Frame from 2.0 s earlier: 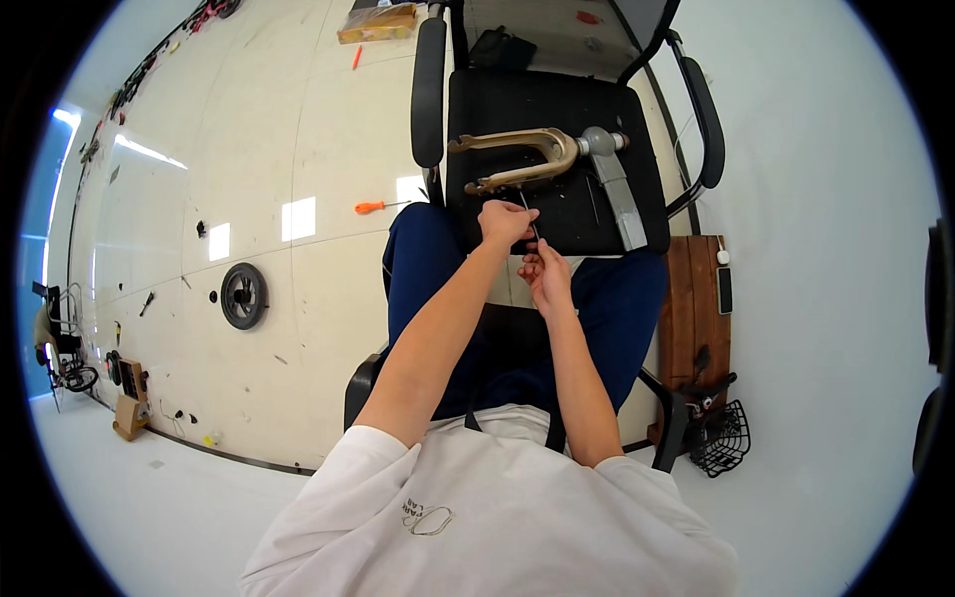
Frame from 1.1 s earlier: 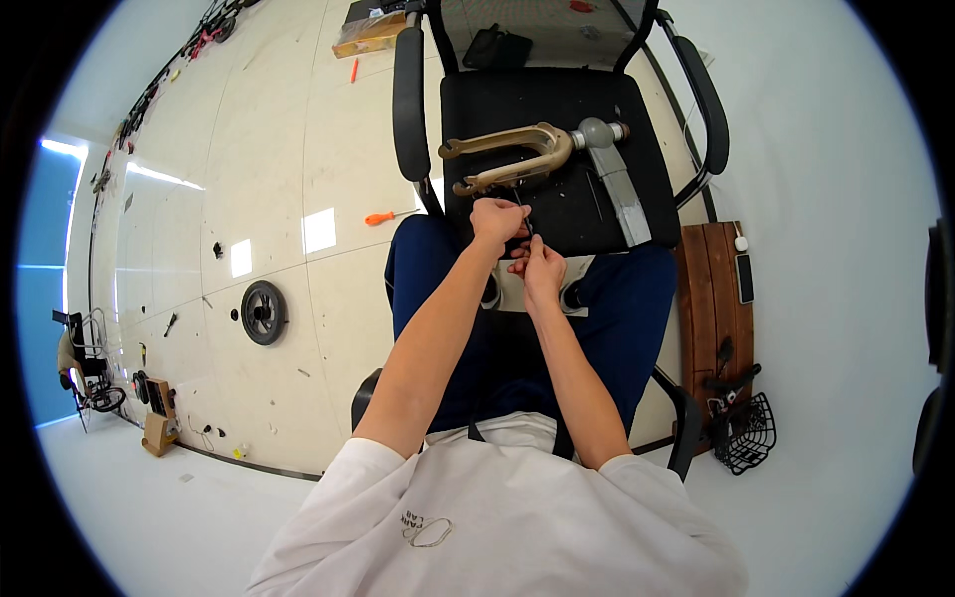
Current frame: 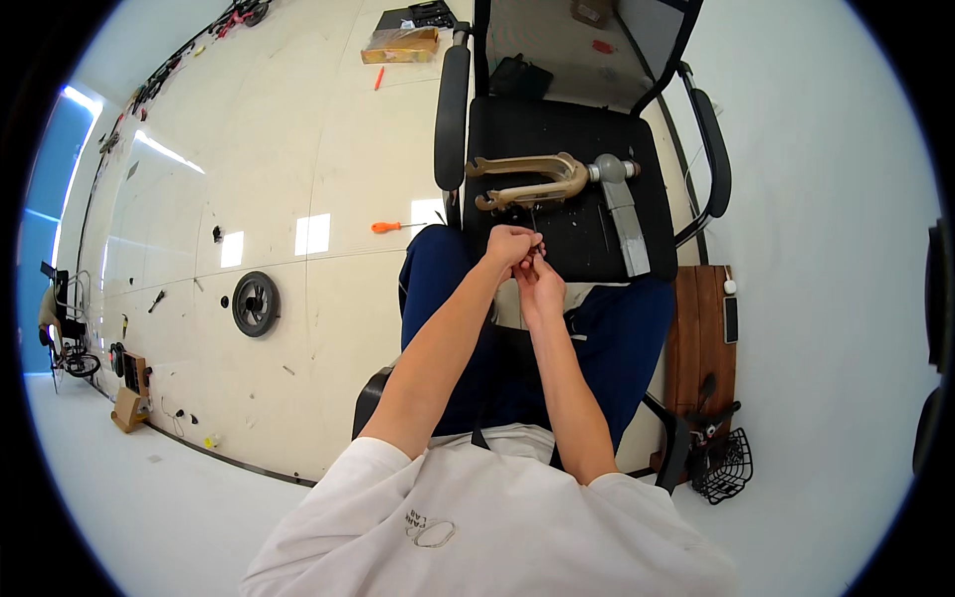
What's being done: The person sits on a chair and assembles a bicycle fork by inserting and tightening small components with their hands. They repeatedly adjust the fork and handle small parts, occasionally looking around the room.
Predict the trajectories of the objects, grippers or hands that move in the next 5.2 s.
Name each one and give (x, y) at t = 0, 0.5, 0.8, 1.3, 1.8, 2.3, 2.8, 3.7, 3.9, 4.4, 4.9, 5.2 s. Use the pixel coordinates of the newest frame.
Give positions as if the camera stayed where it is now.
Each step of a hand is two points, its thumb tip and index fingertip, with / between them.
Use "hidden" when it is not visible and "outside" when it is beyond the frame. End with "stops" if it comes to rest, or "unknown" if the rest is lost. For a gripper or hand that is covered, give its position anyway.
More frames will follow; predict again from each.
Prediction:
left hand: (538, 234)/(540, 240) (543, 232)/(540, 236) (543, 230)/(541, 234) (540, 229)/(539, 234) (544, 230)/(549, 233) (551, 236)/(541, 235) (544, 228)/(526, 220) (534, 222)/(533, 227) (534, 221)/(538, 224) (534, 223)/(535, 228) (535, 221)/(544, 224) (531, 221)/(542, 222)
right hand: (539, 253)/(530, 250) (548, 267)/(546, 255) (561, 257)/(571, 240) (547, 256)/(546, 254) (567, 260)/(557, 261) (560, 253)/(551, 256) (553, 250)/(552, 253) (537, 242)/(532, 251) (548, 242)/(533, 253) (545, 248)/(535, 252) stops

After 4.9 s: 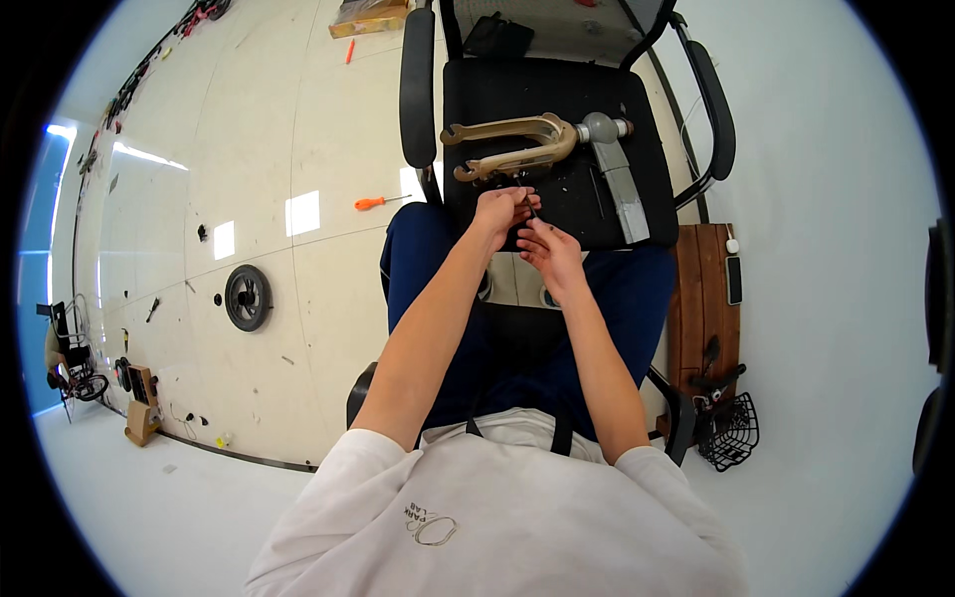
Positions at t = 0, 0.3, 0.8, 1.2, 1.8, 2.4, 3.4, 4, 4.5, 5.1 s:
left hand: (521, 188)/(532, 190) (517, 188)/(530, 188) (526, 185)/(526, 192) (527, 189)/(526, 194) (529, 185)/(528, 190) (527, 187)/(532, 193) (528, 187)/(529, 193) (538, 178)/(539, 182) (537, 193)/(539, 190) (522, 189)/(524, 182)
right hand: (538, 219)/(528, 223) (539, 221)/(525, 220) (544, 224)/(540, 220) (541, 228)/(531, 227) (539, 232)/(547, 223) (550, 224)/(541, 227) (540, 221)/(546, 213) (553, 211)/(532, 218) (545, 226)/(537, 227) (534, 226)/(525, 224)

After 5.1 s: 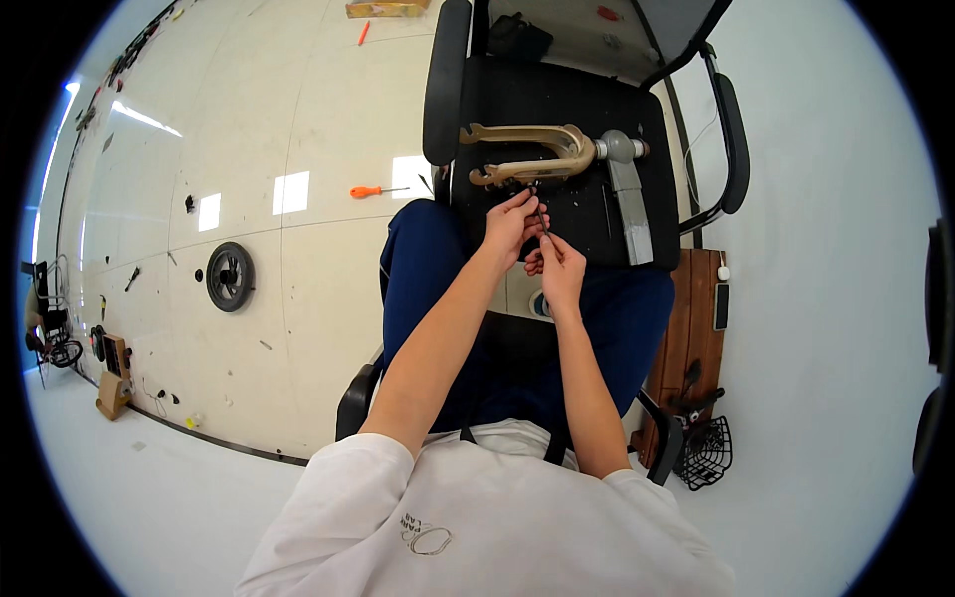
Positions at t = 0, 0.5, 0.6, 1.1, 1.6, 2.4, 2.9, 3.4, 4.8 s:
right hand: (544, 238)/(535, 234) (549, 228)/(546, 231) (547, 229)/(536, 229) (544, 240)/(553, 227) (551, 233)/(540, 227) (546, 234)/(548, 233) (552, 236)/(535, 239) (557, 231)/(551, 240) (544, 240)/(534, 244)

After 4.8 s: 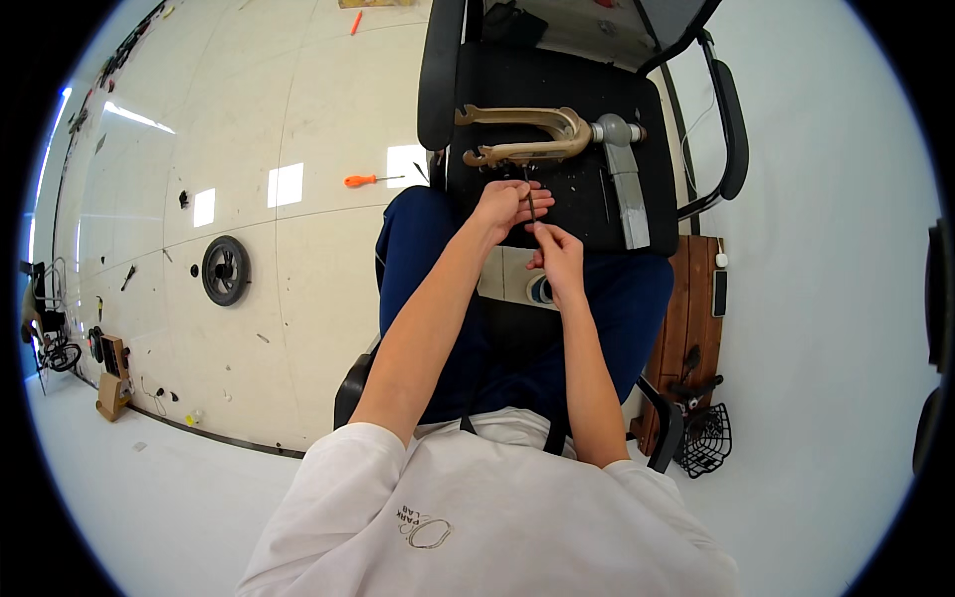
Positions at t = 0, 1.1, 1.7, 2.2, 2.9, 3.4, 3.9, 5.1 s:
left hand: (525, 182)/(539, 186) (535, 188)/(534, 191) (530, 182)/(539, 186) (533, 186)/(532, 186) (531, 187)/(526, 190) (526, 195)/(521, 202) (527, 194)/(525, 201) (528, 180)/(539, 186)
right hand: (540, 225)/(530, 229) (534, 225)/(536, 217) (541, 220)/(534, 219) (540, 223)/(543, 215) (534, 216)/(525, 226) (528, 204)/(517, 216) (527, 207)/(520, 216) (533, 200)/(524, 203)

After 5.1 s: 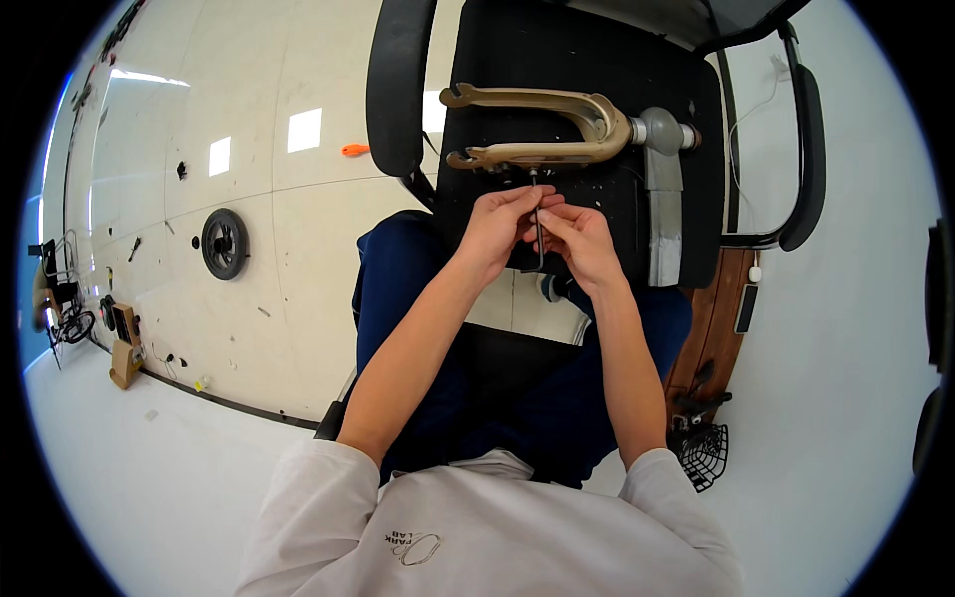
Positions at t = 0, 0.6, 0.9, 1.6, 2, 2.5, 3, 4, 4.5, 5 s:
black hex key: (537, 225) (537, 223) (540, 220) (536, 221) (539, 219) (535, 212) (552, 199) (541, 218) stops
right hand: (542, 212)/(532, 214) (539, 270)/(547, 249) (552, 252)/(549, 242) (536, 252)/(542, 230) (537, 253)/(550, 237) (542, 257)/(544, 258) (557, 232)/(551, 221) (530, 258)/(544, 242) (549, 238)/(528, 245) (539, 246)/(537, 238)

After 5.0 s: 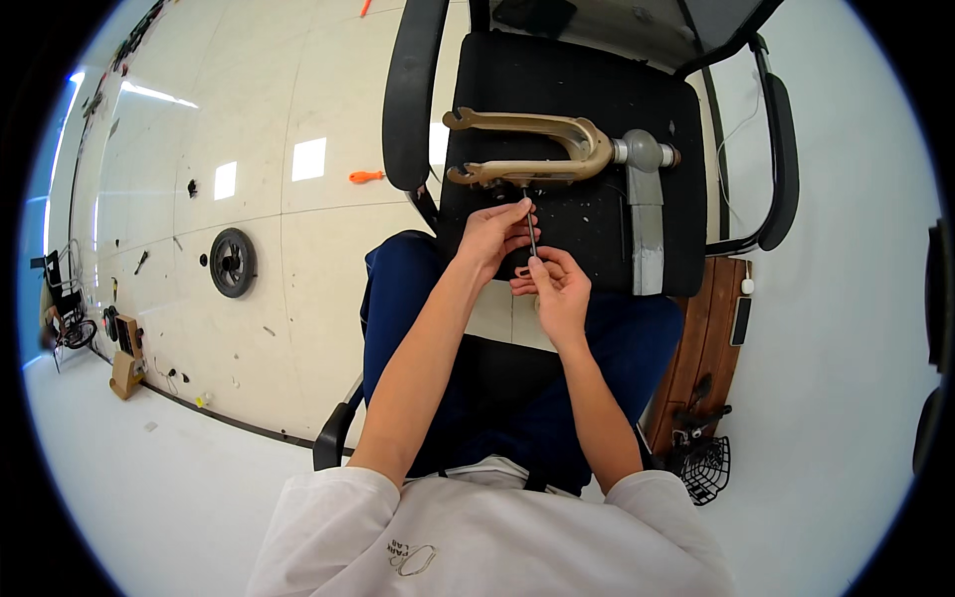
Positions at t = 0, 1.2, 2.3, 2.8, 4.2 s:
left hand: (527, 201)/(532, 210) (668, 537)/(686, 520) (526, 224)/(512, 227) (531, 224)/(517, 225) (524, 220)/(523, 223)
right hand: (533, 259)/(531, 253) (518, 247)/(509, 254) (528, 253)/(501, 267) (533, 255)/(525, 275) (525, 251)/(532, 249)

